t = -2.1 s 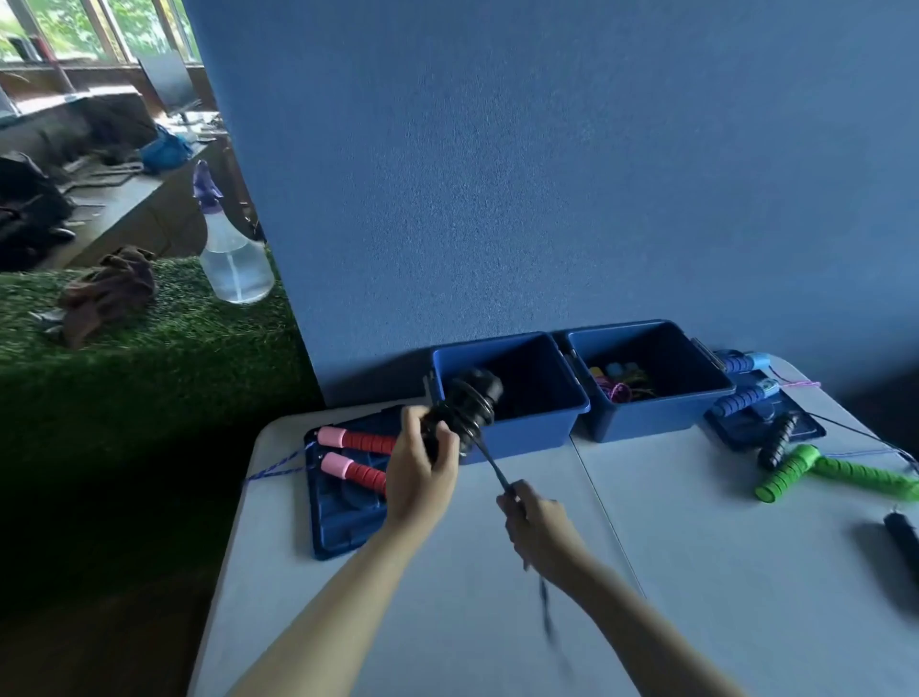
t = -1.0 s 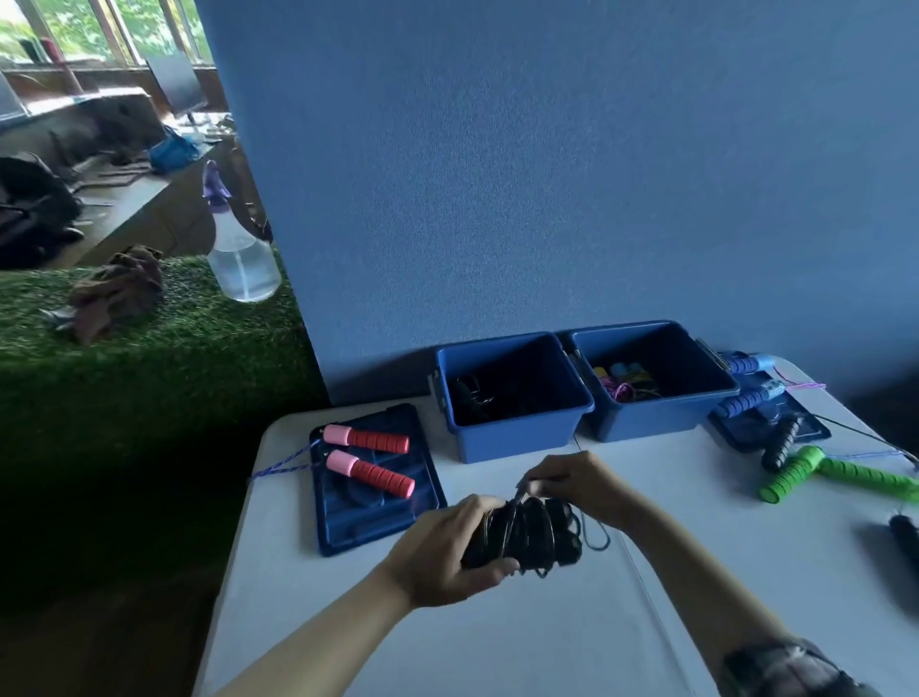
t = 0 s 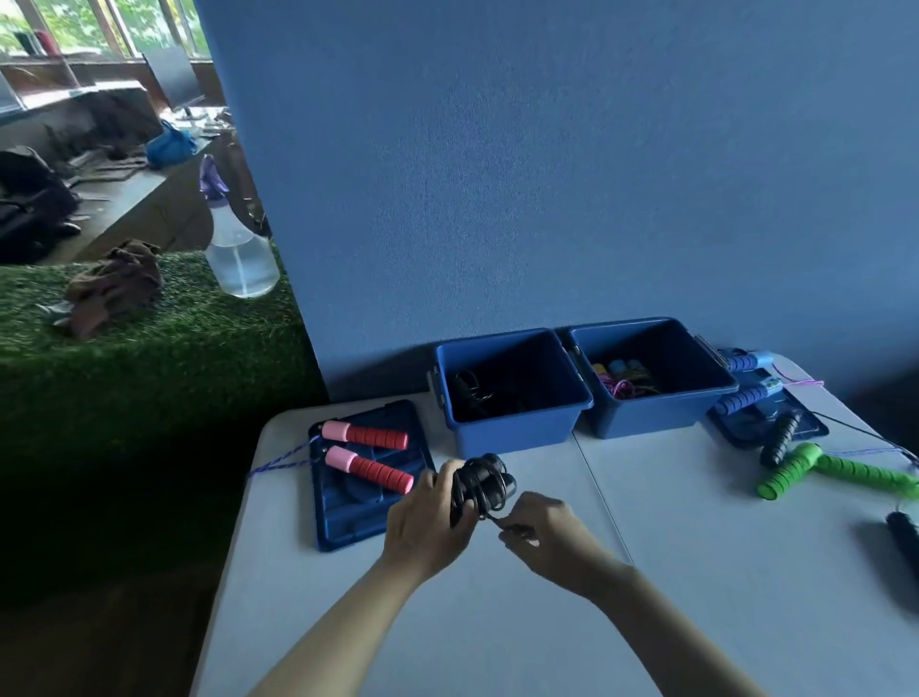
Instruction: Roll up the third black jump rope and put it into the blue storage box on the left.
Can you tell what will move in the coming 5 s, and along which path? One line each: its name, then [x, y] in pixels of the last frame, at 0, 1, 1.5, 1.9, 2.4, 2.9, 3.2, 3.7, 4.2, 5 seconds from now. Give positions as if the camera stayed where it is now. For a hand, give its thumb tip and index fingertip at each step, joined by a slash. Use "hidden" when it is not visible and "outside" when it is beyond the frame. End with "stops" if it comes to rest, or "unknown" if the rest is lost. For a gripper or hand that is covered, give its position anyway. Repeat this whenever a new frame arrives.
black jump rope: [480, 487] [513, 526] [509, 515] [507, 516] [512, 517] [521, 515] [522, 517] [523, 513] [526, 523] [529, 464]
left hand: [470, 493]/[460, 459] [507, 516]/[500, 487] [518, 524]/[511, 493] [524, 534]/[513, 493] [535, 533]/[523, 498] [528, 532]/[533, 489] [528, 532]/[529, 486] [528, 526]/[528, 476] [531, 540]/[524, 482] [516, 465]/[512, 453]
right hand: [505, 531]/[510, 536] [514, 509]/[514, 492] [535, 514]/[524, 516] [534, 511]/[520, 516] [536, 509]/[526, 509] [558, 511]/[545, 507] [557, 515]/[545, 505] [561, 495]/[551, 491] [561, 489]/[541, 495] [527, 465]/[518, 458]

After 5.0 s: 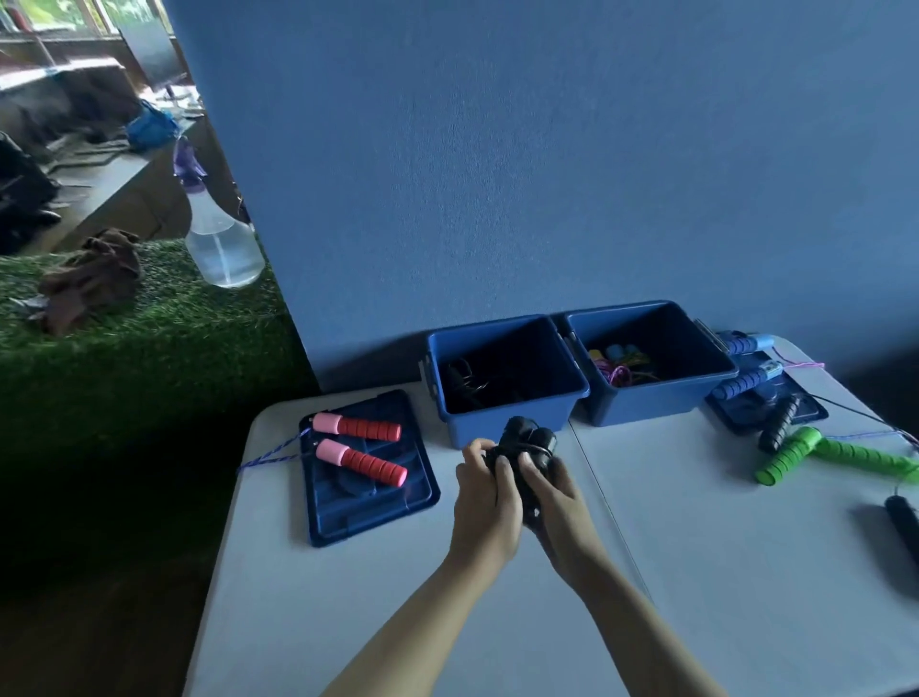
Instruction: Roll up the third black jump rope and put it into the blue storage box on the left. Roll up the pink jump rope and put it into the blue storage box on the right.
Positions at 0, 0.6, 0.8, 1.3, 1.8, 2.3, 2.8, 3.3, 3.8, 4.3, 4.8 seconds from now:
black jump rope: [524, 457] [527, 409] [544, 364] [530, 347] [524, 361] stops
pink and red handled jump rope: [358, 446] [358, 446] [358, 446] [358, 446] [358, 446] [358, 446] [360, 450] [356, 449] [371, 433] [442, 459] [482, 441]
left hand: [510, 459]/[506, 447] [520, 410]/[515, 383] [485, 400]/[474, 371] [472, 396]/[448, 369] [472, 399]/[451, 376] [415, 424]/[403, 395] [358, 469]/[367, 440] [321, 484]/[337, 455] [346, 437]/[348, 413] [428, 460]/[435, 433] [478, 444]/[464, 422]
right hand: [522, 458]/[513, 451] [533, 413]/[537, 385] [542, 362]/[555, 347] [525, 367]/[535, 340] [526, 384]/[527, 359] [476, 363]/[484, 349] [384, 432]/[381, 407] [387, 439]/[377, 424] [405, 444]/[403, 433] [456, 425]/[458, 408] [491, 421]/[487, 411]

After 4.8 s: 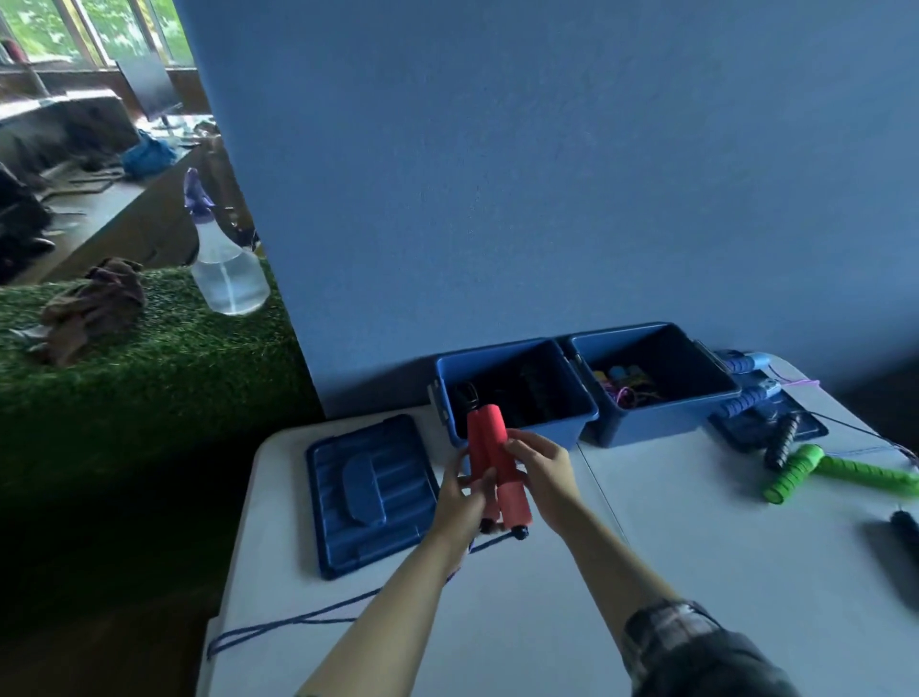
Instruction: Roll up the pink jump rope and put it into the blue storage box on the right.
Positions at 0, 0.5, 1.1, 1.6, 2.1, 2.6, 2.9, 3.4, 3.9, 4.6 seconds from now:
pink and red handled jump rope: [495, 467] [489, 453] [490, 446] [491, 443] [493, 443] [521, 475] [542, 470] [537, 464] [484, 377] [448, 386]
left hand: [493, 471]/[478, 449] [490, 457]/[466, 439] [489, 468]/[483, 447] [490, 470]/[499, 461] [483, 449]/[507, 448] [538, 505]/[518, 439] [531, 504]/[533, 448] [543, 503]/[556, 464] [502, 390]/[508, 370] [464, 386]/[463, 366]
right hand: [505, 448]/[500, 437] [513, 474]/[508, 461] [513, 487]/[510, 480] [511, 485]/[511, 461] [504, 490]/[506, 461] [551, 494]/[533, 461] [569, 462]/[557, 451] [573, 435]/[560, 454] [534, 449]/[524, 465] [526, 490]/[534, 516]

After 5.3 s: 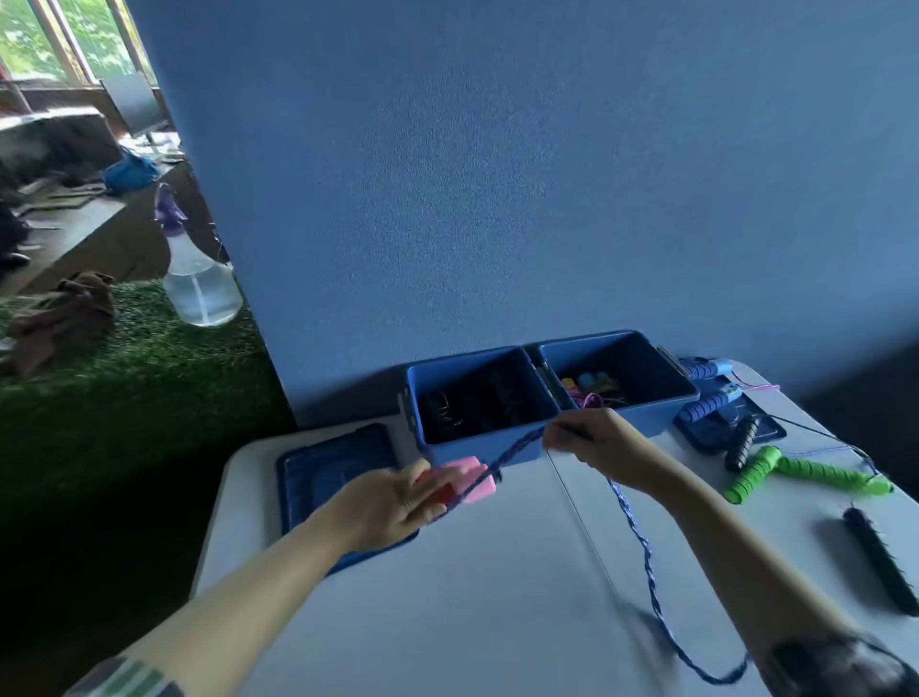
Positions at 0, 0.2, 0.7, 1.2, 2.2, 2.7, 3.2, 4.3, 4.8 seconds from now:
pink and red handled jump rope: [457, 483] [489, 539] [465, 456] [429, 476] [484, 461] [447, 492] [502, 563] [476, 548] [482, 500]
left hand: [446, 508]/[470, 465] [480, 576]/[491, 486] [462, 485]/[452, 428] [423, 499]/[406, 463] [484, 488]/[468, 457] [443, 518]/[424, 486] [486, 594]/[487, 537] [452, 589]/[469, 525] [482, 533]/[475, 479]
right hand: [547, 433]/[548, 450] [537, 437]/[537, 453] [495, 503]/[484, 524] [478, 515]/[479, 528] [483, 499]/[478, 523] [469, 533]/[473, 543] [506, 507]/[503, 504] [499, 502]/[495, 506] [513, 512]/[508, 531]

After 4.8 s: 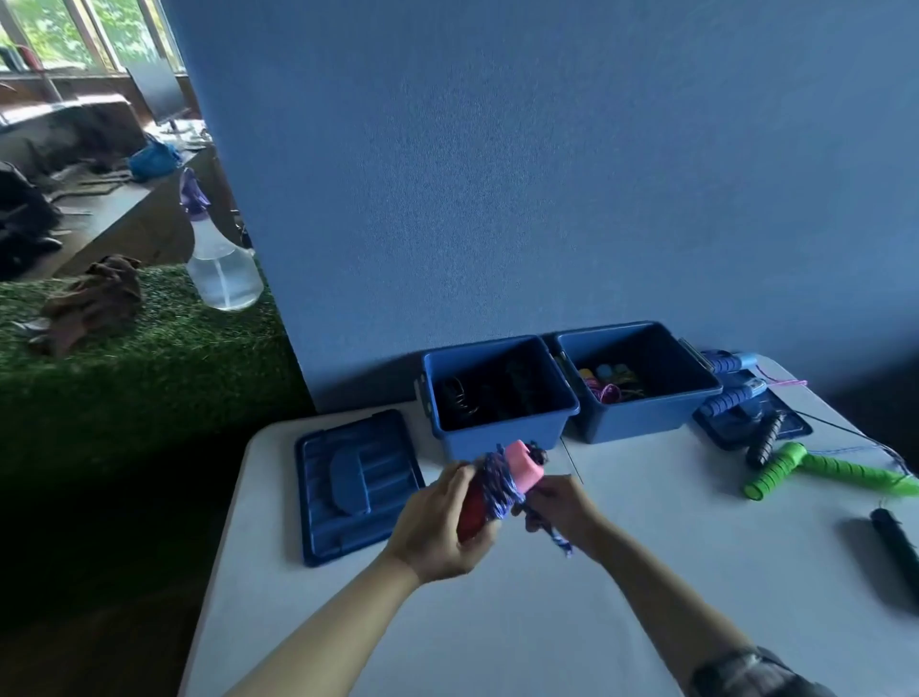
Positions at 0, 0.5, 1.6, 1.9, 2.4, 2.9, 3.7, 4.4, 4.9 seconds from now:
pink and red handled jump rope: [497, 486] [485, 483] [485, 502] [494, 506] [497, 495] [499, 516] [507, 518] [585, 503] [593, 495]
left hand: [497, 519]/[491, 465] [473, 514]/[465, 464] [512, 505]/[487, 505] [507, 506]/[493, 500] [513, 492]/[499, 485] [503, 515]/[491, 517] [512, 515]/[501, 491] [571, 449]/[577, 473] [587, 465]/[585, 467]
right hand: [528, 499]/[522, 517] [517, 526]/[493, 517] [501, 499]/[521, 481] [518, 510]/[517, 493] [527, 488]/[524, 476] [540, 492]/[524, 486] [515, 488]/[513, 514] [596, 471]/[583, 459] [596, 472]/[588, 468]

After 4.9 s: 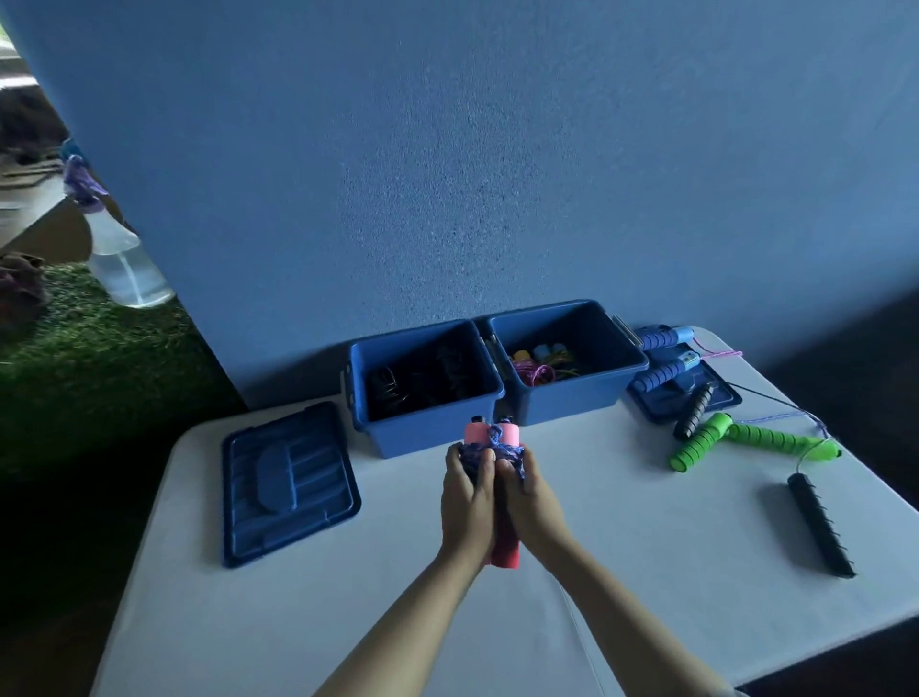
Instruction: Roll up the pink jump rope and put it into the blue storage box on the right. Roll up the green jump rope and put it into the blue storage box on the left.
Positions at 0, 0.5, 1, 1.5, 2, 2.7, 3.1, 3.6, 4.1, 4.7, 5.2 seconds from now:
pink and red handled jump rope: [495, 481] [512, 467] [587, 375] [535, 348] [522, 358] [528, 361] stops
dark green and black handled jump rope: [694, 411] [694, 411] [694, 411] [694, 411] [694, 411] [694, 411] [694, 411] [694, 411] [696, 405] [727, 388] [814, 439]
left hand: [489, 452]/[487, 454] [507, 437]/[487, 416] [560, 364]/[547, 350] [527, 365]/[510, 362] [530, 371]/[508, 372] [586, 422]/[561, 396] [672, 447]/[646, 423] [718, 443]/[702, 426] [698, 425]/[694, 414] [736, 404]/[710, 393] [797, 442]/[797, 428]
right hand: [501, 458]/[496, 454] [506, 453]/[524, 427] [594, 381]/[591, 354] [535, 342]/[537, 323] [519, 373]/[531, 337] [600, 378]/[604, 356] [703, 447]/[708, 427] [777, 455]/[780, 434] [786, 483]/[792, 466] [814, 458]/[829, 447] [862, 422]/[875, 417]

